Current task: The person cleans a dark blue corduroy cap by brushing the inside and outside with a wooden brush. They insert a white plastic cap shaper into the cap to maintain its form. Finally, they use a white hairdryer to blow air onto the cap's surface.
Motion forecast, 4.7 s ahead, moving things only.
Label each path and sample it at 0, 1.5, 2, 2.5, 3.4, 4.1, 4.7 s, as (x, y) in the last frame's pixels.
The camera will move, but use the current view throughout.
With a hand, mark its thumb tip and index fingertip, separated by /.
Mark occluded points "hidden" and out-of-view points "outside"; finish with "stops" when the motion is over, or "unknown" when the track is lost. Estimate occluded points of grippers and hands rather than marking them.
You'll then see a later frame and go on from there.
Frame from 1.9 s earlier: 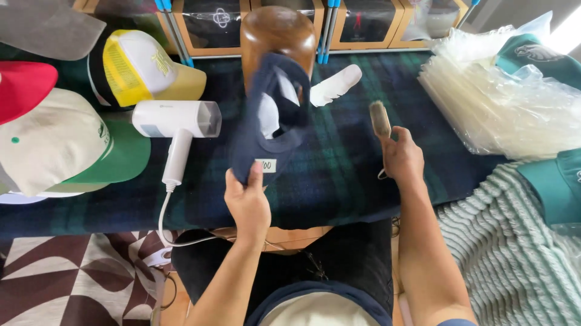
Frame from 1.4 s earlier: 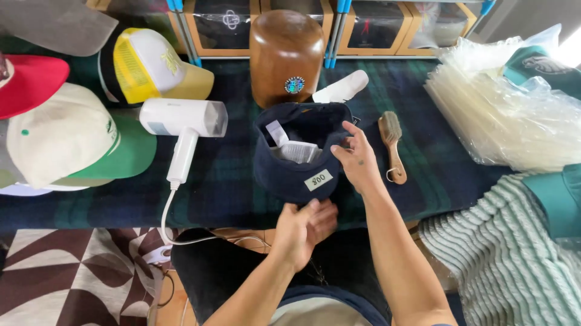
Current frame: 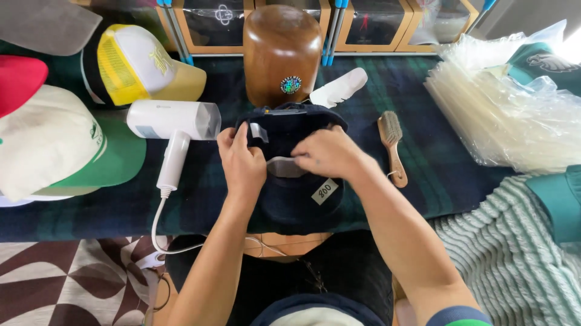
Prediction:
dark blue corduroy cap: (295, 163) (288, 156) (288, 156) (306, 171) (313, 169) stops
white plastic cap shaper: (339, 88) (315, 135) (273, 154) (289, 153) (290, 142) (293, 136) (302, 159)
left hand: (246, 150)/(244, 124) (327, 195)/(292, 139) (230, 149)/(227, 155) (272, 137)/(269, 150) (264, 124)/(260, 133) (256, 121)/(257, 137) (284, 137)/(280, 149)
right hand: (294, 157)/(292, 158) (329, 107)/(343, 124) (318, 141)/(333, 157) (317, 174)/(318, 173) (340, 168)/(343, 162) (347, 167)/(342, 160) (343, 163)/(339, 165)

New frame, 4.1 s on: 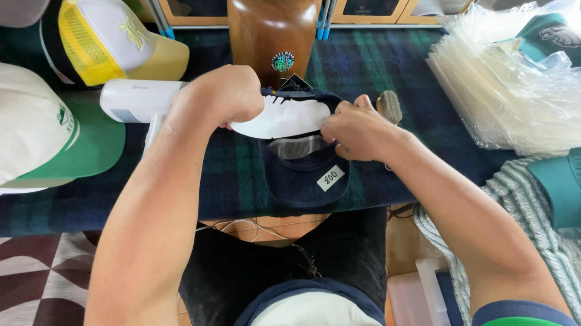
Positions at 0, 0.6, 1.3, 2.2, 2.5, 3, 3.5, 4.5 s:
white plastic cap shaper: (281, 118) (292, 142) (294, 138) (303, 130) (305, 129) (325, 129) (296, 144) (298, 145)
left hand: (239, 102)/(242, 120) (272, 119)/(269, 132) (272, 139)/(269, 134) (273, 137)/(273, 133) (272, 136)/(278, 126) (274, 130)/(273, 134) (296, 161)/(279, 143) (283, 152)/(268, 139)
right hand: (341, 150)/(335, 143) (336, 146)/(332, 148) (280, 176)/(293, 164) (275, 153)/(273, 149) (281, 150)/(273, 145) (281, 146)/(277, 143) (314, 141)/(316, 135) (307, 147)/(326, 129)

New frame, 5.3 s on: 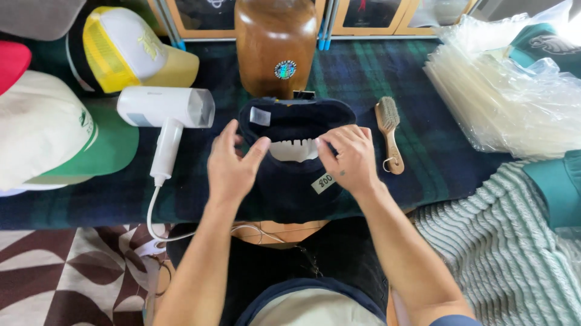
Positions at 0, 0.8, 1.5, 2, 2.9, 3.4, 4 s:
dark blue corduroy cap: (298, 156) (305, 127) (284, 43) (280, 44) (292, 96) (290, 98) (286, 109)
left hand: (265, 142)/(234, 123) (229, 114)/(221, 98) (237, 17)/(239, 3) (231, 10)/(235, 11) (224, 62)/(241, 84) (250, 130)/(235, 113) (228, 77)/(221, 57)
right hand: (318, 141)/(318, 142) (363, 97)/(347, 96) (330, 3)/outside (312, 10)/(304, 1) (337, 86)/(325, 84) (340, 125)/(345, 106) (349, 78)/(350, 63)

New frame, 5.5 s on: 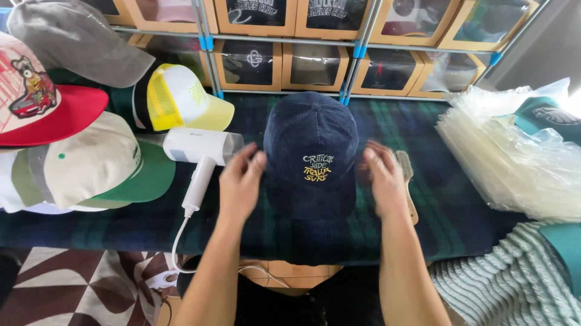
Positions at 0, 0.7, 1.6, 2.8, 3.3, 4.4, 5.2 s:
wooden brush: (406, 181) (401, 178) (362, 156) (364, 138) (373, 135) (348, 112) (361, 153)
left hand: (263, 156)/(255, 146) (256, 154)/(256, 146) (295, 124)/(284, 104) (283, 114)/(283, 100) (276, 117)/(279, 102) (276, 115)/(277, 101) (274, 190)/(273, 174)
right hand: (363, 155)/(362, 150) (390, 175)/(413, 177) (364, 151)/(360, 140) (362, 136)/(354, 130) (382, 163)/(382, 144) (362, 122)/(350, 116) (364, 155)/(360, 148)

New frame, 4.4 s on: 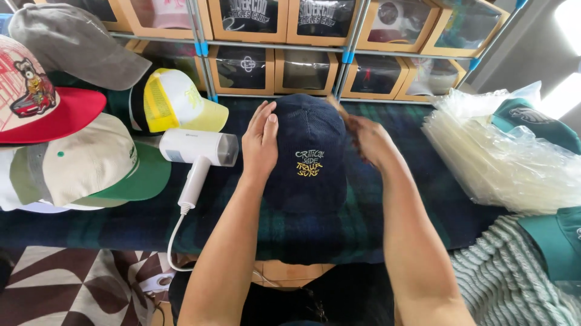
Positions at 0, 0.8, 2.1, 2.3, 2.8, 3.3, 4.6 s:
wooden brush: (341, 114) (354, 155) (316, 90) (293, 91) (290, 85) (305, 98) (257, 146)
left hand: (273, 116)/(274, 103) (270, 187)/(269, 172) (316, 76)/(296, 91) (289, 90)/(278, 96) (280, 76)/(274, 95) (294, 104)/(291, 98) (251, 155)/(254, 149)
right hand: (354, 124)/(343, 118) (357, 156)/(353, 150) (341, 130)/(342, 118) (340, 130)/(341, 118) (333, 116)/(338, 116) (321, 98)/(317, 95) (321, 99)/(312, 98)

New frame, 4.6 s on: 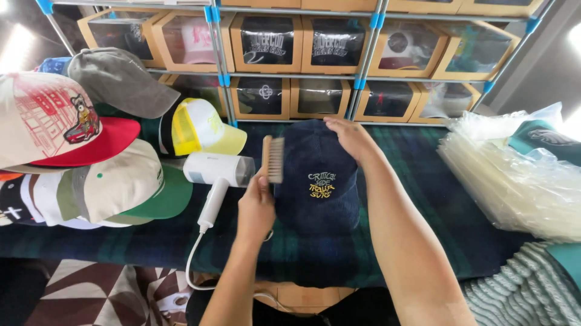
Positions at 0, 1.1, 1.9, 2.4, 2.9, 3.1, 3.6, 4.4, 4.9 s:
dark blue corduroy cap: (317, 175) (318, 174) (316, 176) (319, 178) (316, 174) (315, 162) (316, 176) stops
wooden brush: (270, 168) (259, 165) (268, 151) (260, 171) (251, 185) (269, 176) (309, 136) (347, 142) (368, 146)
left hand: (264, 176)/(267, 171) (256, 175)/(255, 169) (258, 171)/(260, 173) (258, 187)/(250, 175) (250, 201)/(238, 188) (279, 179)/(261, 176) (301, 201)/(288, 181) (332, 183)/(322, 155) (285, 205)/(267, 186)
right hand: (330, 123)/(322, 122) (339, 124)/(326, 121) (342, 125)/(333, 128) (349, 127)/(344, 127) (351, 127)/(347, 127) (305, 185)/(315, 183) (330, 156)/(325, 137) (355, 139)/(367, 146) (382, 165)/(378, 158)

